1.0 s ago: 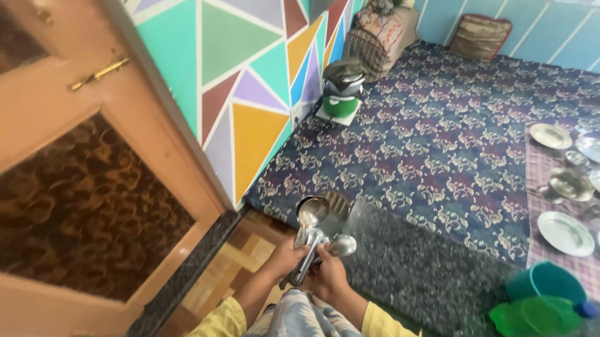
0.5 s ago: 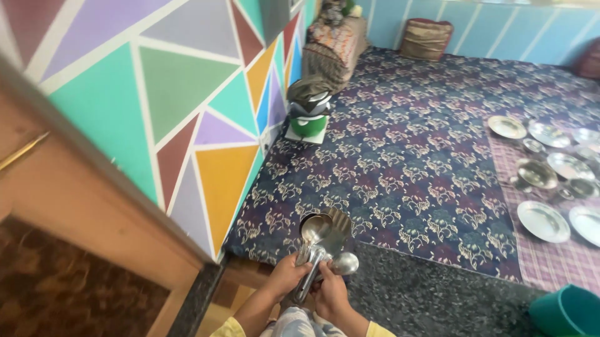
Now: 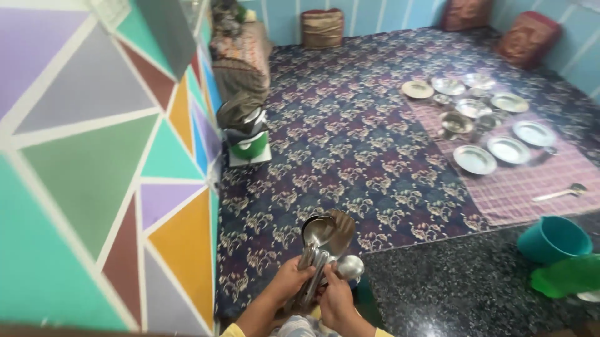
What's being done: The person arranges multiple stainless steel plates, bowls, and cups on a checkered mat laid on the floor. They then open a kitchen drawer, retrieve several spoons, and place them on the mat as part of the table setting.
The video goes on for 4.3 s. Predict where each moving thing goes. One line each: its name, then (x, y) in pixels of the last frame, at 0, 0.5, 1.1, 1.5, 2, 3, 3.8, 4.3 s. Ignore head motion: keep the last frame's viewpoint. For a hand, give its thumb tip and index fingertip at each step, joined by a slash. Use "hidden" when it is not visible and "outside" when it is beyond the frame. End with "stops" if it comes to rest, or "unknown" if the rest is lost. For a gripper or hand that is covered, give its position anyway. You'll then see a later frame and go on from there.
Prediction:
bunch of steel serving spoons and ladles: (323, 248) (343, 186) (388, 133) (403, 118) (423, 108) (527, 115) (578, 131) outside
left hand: (314, 267)/(320, 262) (332, 198)/(337, 196) (376, 136)/(382, 137) (388, 123)/(392, 123) (409, 108)/(414, 110) (513, 115)/(518, 117) (555, 126)/(557, 130) (599, 150)/(599, 154)
right hand: (328, 266)/(323, 264) (344, 202)/(340, 201) (386, 148)/(383, 149) (397, 131)/(394, 131) (419, 119)/(413, 121) (521, 124)/(512, 125) (571, 133)/(563, 131) outside

